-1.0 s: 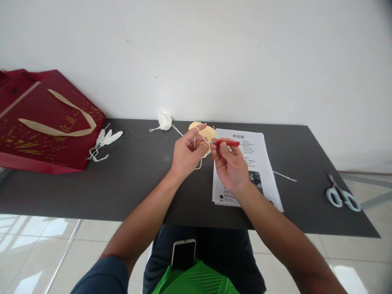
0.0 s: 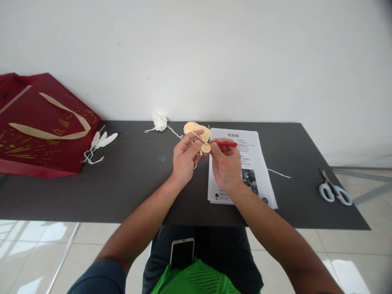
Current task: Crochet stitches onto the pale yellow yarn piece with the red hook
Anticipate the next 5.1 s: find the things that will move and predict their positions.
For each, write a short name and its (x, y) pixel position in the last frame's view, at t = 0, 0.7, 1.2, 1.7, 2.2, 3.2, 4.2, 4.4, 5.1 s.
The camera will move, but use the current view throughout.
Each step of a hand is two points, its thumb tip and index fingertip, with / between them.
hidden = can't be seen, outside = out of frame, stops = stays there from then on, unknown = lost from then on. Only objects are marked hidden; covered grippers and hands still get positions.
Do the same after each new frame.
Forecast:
left hand: (203, 140)/(203, 133) (210, 146)/(205, 134) (207, 144)/(203, 136) (200, 147)/(202, 137) (207, 150)/(204, 133) (204, 145)/(196, 131) (203, 146)/(192, 127) stops

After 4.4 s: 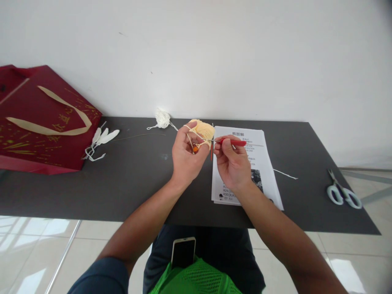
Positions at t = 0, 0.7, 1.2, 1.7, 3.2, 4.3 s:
red crochet hook: (232, 141) (238, 145) (238, 147) (223, 166) (239, 139) (232, 141)
left hand: (208, 144)/(197, 124) (206, 145)/(196, 124) (206, 145)/(195, 125) (202, 140)/(189, 127) (208, 146)/(199, 122) (211, 141)/(194, 113)
right hand: (225, 139)/(223, 139) (228, 142)/(231, 142) (224, 146)/(228, 144) (210, 159)/(209, 155) (227, 141)/(232, 140) (223, 139)/(227, 138)

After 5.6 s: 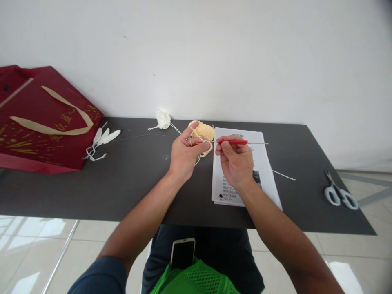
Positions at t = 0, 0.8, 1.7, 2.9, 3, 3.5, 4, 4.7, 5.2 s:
red crochet hook: (231, 141) (241, 142) (238, 142) (228, 144) (228, 144) (231, 144) (240, 145) (234, 142) (238, 144)
pale yellow crochet piece: (207, 145) (206, 147) (203, 153) (207, 145) stops
left hand: (213, 143)/(199, 122) (211, 145)/(201, 123) (207, 153)/(211, 134) (210, 144)/(203, 126) (209, 144)/(203, 127) (213, 144)/(202, 124) (209, 144)/(200, 123) stops
right hand: (221, 141)/(224, 140) (230, 141)/(234, 141) (230, 144)/(233, 143) (222, 141)/(223, 142) (221, 142)/(223, 141) (224, 141)/(225, 141) (229, 143)/(235, 143) (228, 141)/(231, 140) (229, 143)/(235, 142)

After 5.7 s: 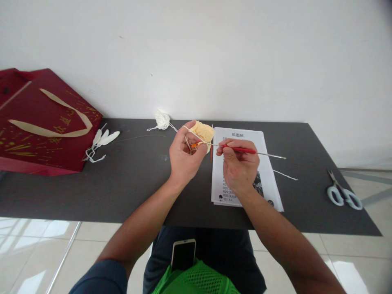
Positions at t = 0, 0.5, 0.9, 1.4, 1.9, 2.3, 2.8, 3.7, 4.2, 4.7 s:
red crochet hook: (238, 149) (221, 168) (225, 158) (237, 147) (240, 143) (232, 140) (228, 141) (223, 148) (231, 142) (238, 139)
left hand: (207, 143)/(195, 122) (203, 142)/(192, 129) (207, 141)/(198, 126) (210, 144)/(199, 125) (208, 147)/(201, 124) (206, 146)/(204, 131) (208, 142)/(198, 121) (209, 140)/(201, 126) stops
right hand: (224, 147)/(230, 145) (211, 162)/(208, 156) (211, 155)/(212, 151) (222, 146)/(229, 145) (228, 142)/(234, 142) (225, 139)/(228, 139) (221, 140)/(224, 139) (214, 148)/(214, 141) (223, 141)/(227, 140) (230, 137)/(234, 138)

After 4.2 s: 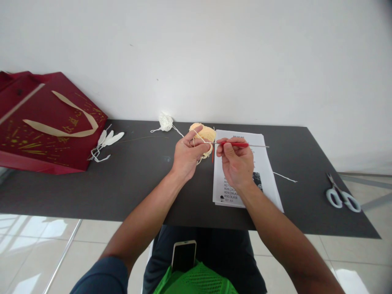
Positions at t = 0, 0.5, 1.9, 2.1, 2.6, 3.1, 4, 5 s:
red crochet hook: (233, 144) (239, 141) (237, 143) (233, 143) (227, 145) (228, 145) (237, 147) (226, 168)
left hand: (213, 144)/(203, 126) (213, 145)/(203, 126) (208, 153)/(212, 140) (210, 149)/(211, 141) (210, 146)/(202, 125) (208, 147)/(204, 129) (208, 147)/(202, 129) (204, 144)/(195, 133)
right hand: (225, 143)/(229, 142) (232, 139)/(236, 140) (232, 143)/(234, 142) (228, 142)/(231, 141) (222, 143)/(222, 142) (223, 143)/(224, 143) (228, 145)/(231, 145) (212, 163)/(216, 160)

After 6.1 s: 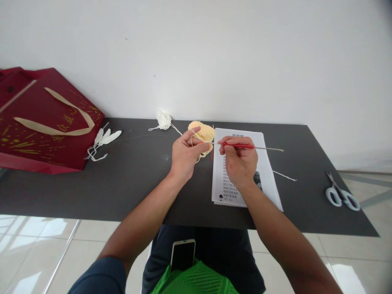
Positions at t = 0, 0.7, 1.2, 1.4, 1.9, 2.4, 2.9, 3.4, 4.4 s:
red crochet hook: (236, 145) (240, 143) (231, 144) (229, 143) (229, 151) (226, 147) (234, 142) (240, 143) (231, 142)
left hand: (213, 143)/(202, 128) (208, 149)/(204, 130) (210, 147)/(207, 140) (210, 145)/(206, 132) (212, 142)/(204, 125) (209, 140)/(203, 127) (211, 145)/(205, 127) (209, 148)/(207, 129) (209, 150)/(211, 139)
right hand: (225, 144)/(228, 144) (229, 143)/(234, 143) (224, 141)/(225, 141) (224, 140)/(223, 140) (216, 150)/(220, 145) (218, 147)/(221, 142) (226, 141)/(230, 140) (229, 142)/(235, 142) (228, 142)/(231, 142)

